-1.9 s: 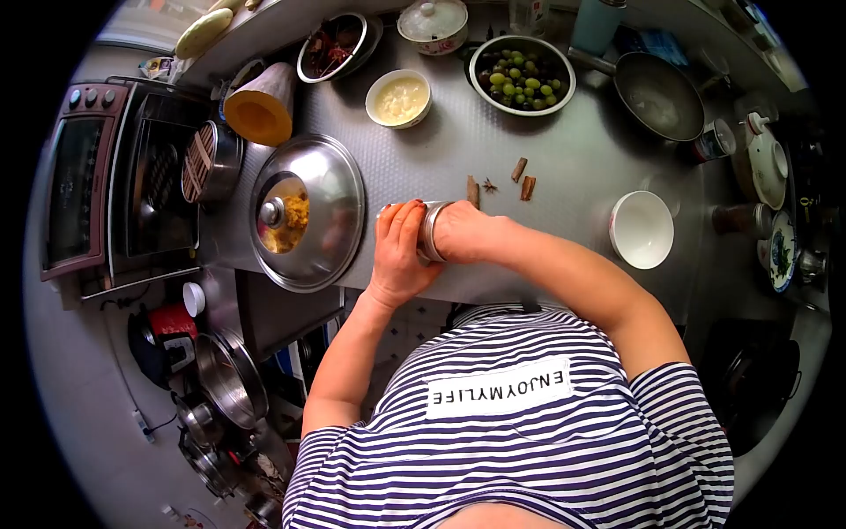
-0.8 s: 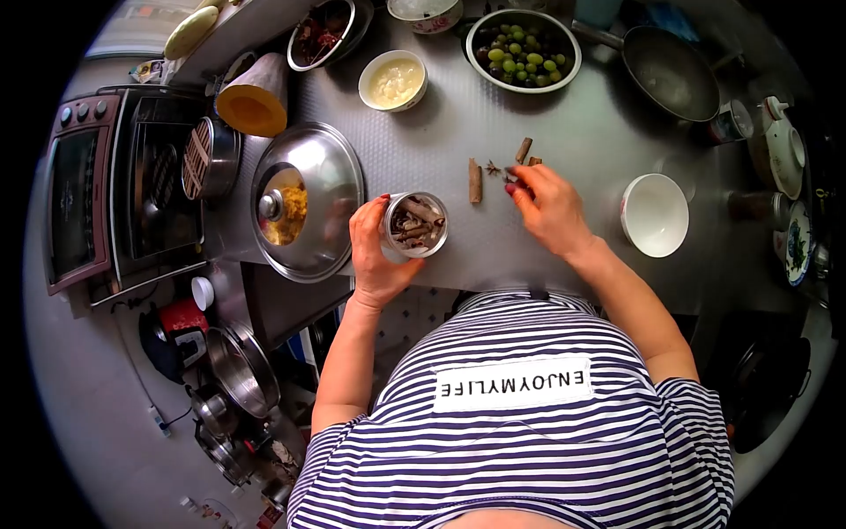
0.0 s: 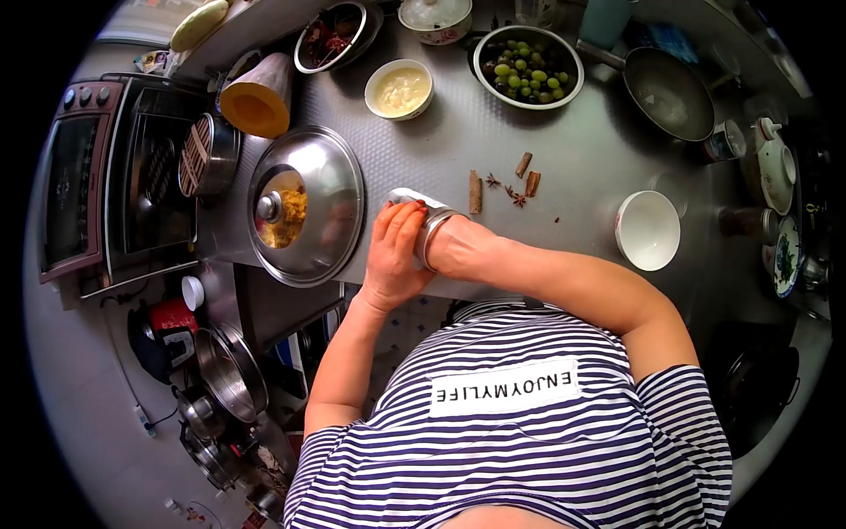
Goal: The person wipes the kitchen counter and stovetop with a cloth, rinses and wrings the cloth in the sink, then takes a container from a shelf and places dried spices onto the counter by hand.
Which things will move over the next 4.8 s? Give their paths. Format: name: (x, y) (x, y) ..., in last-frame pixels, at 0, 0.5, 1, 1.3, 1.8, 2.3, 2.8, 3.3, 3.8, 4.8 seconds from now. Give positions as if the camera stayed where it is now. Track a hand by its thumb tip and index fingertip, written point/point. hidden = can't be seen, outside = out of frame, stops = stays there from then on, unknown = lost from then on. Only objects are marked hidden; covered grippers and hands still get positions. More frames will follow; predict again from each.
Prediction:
clear plastic spice jar: (420, 229) (420, 227) (419, 229) (407, 231) (411, 224) (378, 226) (382, 199) stops
long cinnamon stick: (475, 192) (475, 192) (475, 192) (475, 192) (475, 192) (470, 189) (502, 227) (472, 244) (475, 255) (515, 185)
whole star anise: hidden hidden hidden hidden (517, 194) (503, 187) (491, 181) stops
left hand: (436, 256)/(423, 210) (421, 249)/(403, 203) (424, 254)/(406, 205) (424, 255)/(407, 209) (417, 250)/(392, 203) (415, 251)/(359, 208) (416, 220)/(361, 190) (467, 250)/(469, 235) (471, 264)/(468, 254) (383, 194)/(381, 188)
right hand: (426, 252)/(409, 239) (467, 239)/(457, 228) (433, 246)/(424, 239) (429, 245)/(428, 241) (515, 207)/(509, 197) (473, 201)/(487, 186) (513, 225)/(504, 218) (482, 256)/(476, 253) (481, 253)/(480, 263) (531, 188)/(526, 186)

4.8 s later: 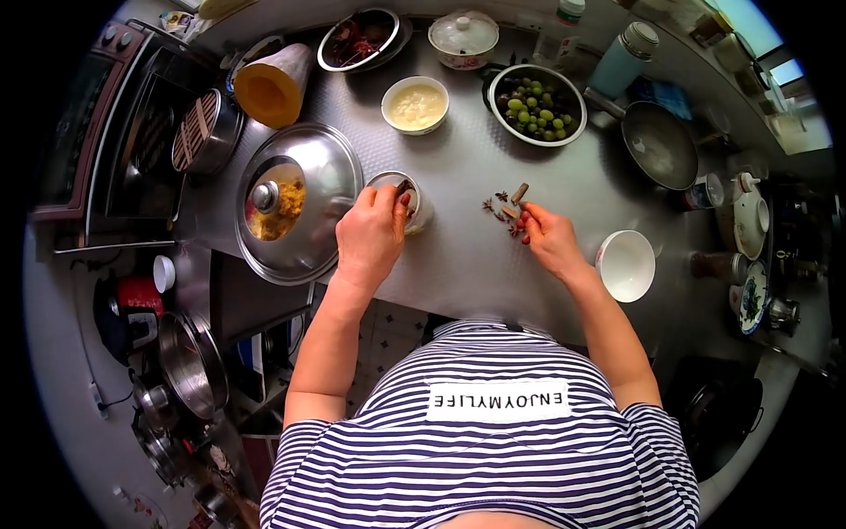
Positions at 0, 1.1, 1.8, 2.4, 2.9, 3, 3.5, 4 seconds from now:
clear plastic spice jar: (403, 202) (445, 206) (511, 297) (496, 332) (612, 327) (635, 325) hidden hidden
clear plastic jar lid: hidden (659, 241) (536, 308) (531, 332) (654, 332) (678, 327) hidden hidden
left hand: (397, 200)/(396, 193) (460, 241)/(428, 184) (503, 329)/(527, 252) (508, 358)/(529, 301) (605, 348)/(633, 287) (629, 341)/(659, 284) (753, 315)/(788, 271) (701, 233)/(702, 209)
right hand: (528, 216)/(522, 214) (646, 225)/(673, 219) (550, 326)/(542, 244) (521, 340)/(543, 283) (616, 335)/(653, 276) (639, 325)/(675, 274) unknown

